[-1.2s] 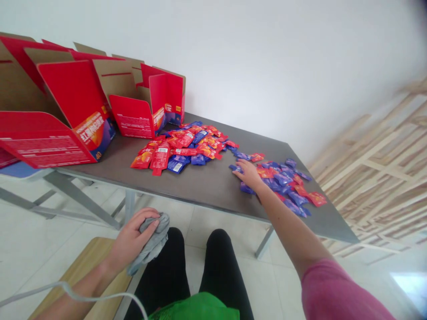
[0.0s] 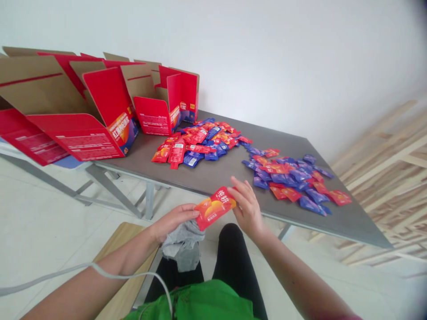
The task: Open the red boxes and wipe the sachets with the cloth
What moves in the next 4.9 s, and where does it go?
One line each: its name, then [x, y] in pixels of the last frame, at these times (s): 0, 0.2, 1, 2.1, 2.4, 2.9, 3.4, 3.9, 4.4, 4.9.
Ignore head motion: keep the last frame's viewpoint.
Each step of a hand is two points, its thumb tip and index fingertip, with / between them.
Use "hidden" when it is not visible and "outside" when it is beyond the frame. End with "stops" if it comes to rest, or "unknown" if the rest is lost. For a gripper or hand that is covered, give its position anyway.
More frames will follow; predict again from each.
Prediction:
gray cloth: [183, 244] [183, 244] [188, 234] [206, 236] [178, 227] [174, 226] [171, 219] [172, 218] [175, 213] [190, 251]
red sachet: [214, 208] [214, 204] [226, 201] [236, 206] [298, 170] hidden hidden hidden hidden hidden
red sachet: [202, 149] [202, 149] [202, 149] [202, 149] [202, 149] [202, 149] [202, 149] [197, 147] [206, 184] [218, 201]
left hand: [202, 214]/[202, 214] [204, 214]/[202, 215] [200, 218]/[204, 216] [211, 235]/[212, 236] [185, 212]/[184, 212] [178, 212]/[176, 212] [175, 205]/[173, 206] [175, 203]/[174, 204] [182, 193]/[188, 191] [203, 212]/[203, 219]
right hand: [230, 204]/[228, 192] [235, 205]/[230, 190] [242, 188]/[233, 184] [253, 191]/[244, 185] [286, 166]/[289, 160] [257, 155]/[263, 151] [255, 155]/[259, 154] [208, 154]/[203, 150] [218, 184]/[215, 188] [230, 192]/[221, 189]

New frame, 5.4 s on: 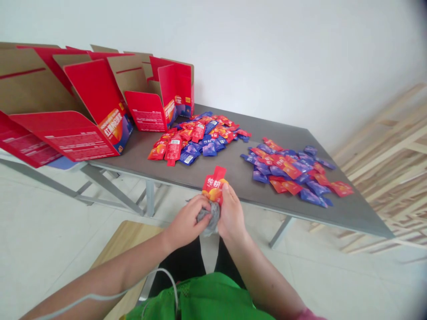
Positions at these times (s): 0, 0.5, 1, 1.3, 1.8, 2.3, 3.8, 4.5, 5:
gray cloth: [209, 219] [202, 248] [185, 236] [181, 232] [169, 233] [172, 204] [202, 212] [209, 243] [243, 220]
red sachet: [214, 187] [217, 195] [285, 160] hidden hidden hidden hidden hidden hidden
blue sachet: [189, 156] [189, 156] [189, 156] [189, 156] [188, 157] [204, 177] [185, 217] [213, 200] [245, 168]
left hand: [209, 216]/[211, 217] [215, 221]/[214, 220] [192, 212]/[190, 211] [186, 210]/[185, 210] [175, 209]/[172, 209] [168, 182]/[163, 180] [181, 197]/[199, 199] [217, 188]/[222, 196] [245, 174]/[243, 163]
right hand: [225, 184]/[218, 188] [227, 185]/[217, 184] [282, 154]/[291, 151] [253, 163]/[260, 154] [188, 165]/[186, 160] [215, 184]/[208, 183] [203, 228]/[199, 201] [210, 220]/[211, 215] [256, 201]/[254, 200]

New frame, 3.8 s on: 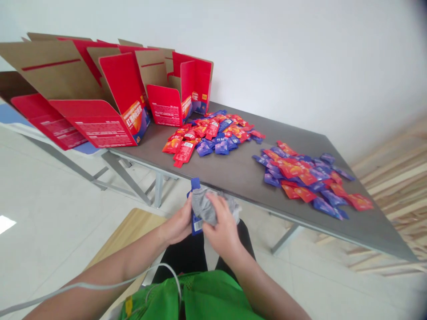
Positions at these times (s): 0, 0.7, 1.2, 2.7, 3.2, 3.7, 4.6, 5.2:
gray cloth: [212, 207] [216, 238] [251, 220] [243, 214] [250, 222] [218, 229] [243, 253] [268, 229]
blue sachet: [197, 210] [225, 197] [259, 168] [258, 174] stops
red sachet: [184, 153] [184, 153] [184, 153] [160, 152] [194, 184] [230, 218] [238, 219] [229, 232]
left hand: [194, 190]/[210, 194] [229, 185]/[232, 194] [257, 175]/[256, 164] [160, 156]/[162, 151] unknown
right hand: [212, 222]/[211, 196] [218, 216]/[220, 211] [267, 203]/[263, 202] [263, 207]/[263, 197] [268, 215]/[268, 205] [229, 236]/[219, 222] [245, 219]/[242, 210] [268, 231]/[269, 215]

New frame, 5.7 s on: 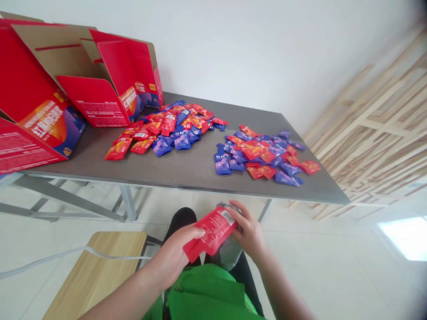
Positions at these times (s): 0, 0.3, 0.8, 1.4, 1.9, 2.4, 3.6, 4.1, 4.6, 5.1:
gray cloth: [230, 244] [233, 243] [228, 206] [219, 224] [213, 224] [187, 185] [194, 198] [221, 187] [233, 206] [228, 203]
red sachet: [211, 232] [229, 204] [220, 150] stops
red sachet: [119, 148] [119, 148] [119, 148] [119, 148] [103, 140] [174, 207] [201, 186] [200, 211] [216, 163] [223, 154]
left hand: [205, 230]/[214, 233] [205, 208]/[215, 223] [206, 232]/[208, 251] [109, 169]/[105, 160] [110, 144]/[111, 143] [177, 194]/[185, 191] [190, 203]/[196, 210] [204, 207]/[210, 212] [211, 166]/[217, 168] [201, 152]/[196, 143]
right hand: [232, 221]/[226, 207] [236, 217]/[231, 223] [236, 167]/[229, 175] [224, 192]/[217, 193] [221, 194]/[219, 189] [174, 191]/[165, 183] [186, 209]/[182, 198] [204, 202]/[200, 198] [247, 188]/[239, 193] [241, 185]/[235, 191]

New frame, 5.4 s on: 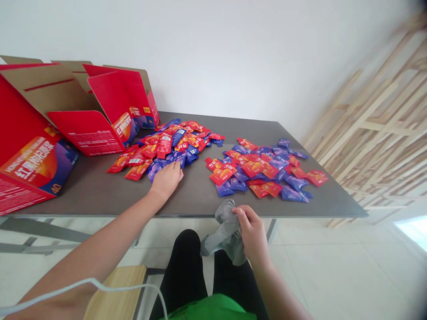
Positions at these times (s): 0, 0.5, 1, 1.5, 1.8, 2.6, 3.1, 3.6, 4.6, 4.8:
gray cloth: [226, 233] [200, 213] [217, 224] [236, 236] [207, 230] [242, 225] [231, 224] [228, 231] [215, 287] [229, 275]
blue sachet: [175, 163] [186, 220] [218, 224] [209, 231] [225, 219] [230, 171] stops
blue sachet: hidden hidden hidden hidden hidden [178, 159] [174, 164] [181, 175] [218, 241] [212, 244]
left hand: [179, 171]/[179, 165] [193, 216]/[202, 212] [201, 249]/[217, 229] [199, 241]/[211, 245] [210, 245]/[218, 248] [222, 176]/[217, 174] [189, 164]/[187, 155] [166, 171]/[174, 173] [199, 255]/[210, 243] [203, 248]/[213, 252]
right hand: [238, 209]/[233, 215] [190, 222]/[180, 214] unknown

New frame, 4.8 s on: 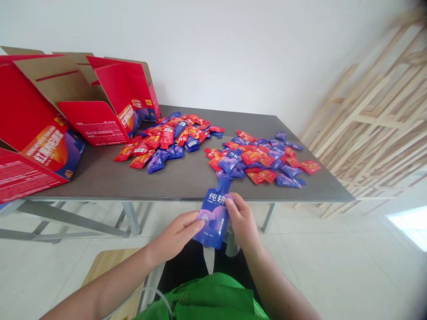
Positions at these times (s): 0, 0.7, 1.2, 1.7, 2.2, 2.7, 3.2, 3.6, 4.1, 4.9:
gray cloth: [228, 242] [233, 211] [249, 206] [241, 204] [238, 206] [204, 195] [226, 215] [224, 236] [243, 208] [232, 209]
blue sachet: [213, 216] [217, 211] [233, 165] stops
blue sachet: [155, 163] [155, 163] [155, 163] [155, 163] [151, 159] [210, 194] [210, 209] [219, 202] [211, 204] [223, 218]
left hand: [205, 219]/[214, 224] [212, 212]/[222, 209] [226, 167]/[229, 172] [200, 164]/[198, 157] [151, 169]/[151, 162] [199, 202]/[204, 200] [200, 209]/[207, 201] [212, 230]/[218, 203] [204, 216]/[212, 217] [219, 217]/[226, 217]
right hand: [233, 197]/[228, 198] [234, 202]/[229, 195] [258, 188]/[252, 188] [250, 184]/[245, 184] [246, 183]/[243, 183] [197, 193]/[195, 187] [220, 186]/[218, 183] [227, 193]/[220, 197] [249, 200]/[244, 190] [229, 196]/[226, 192]

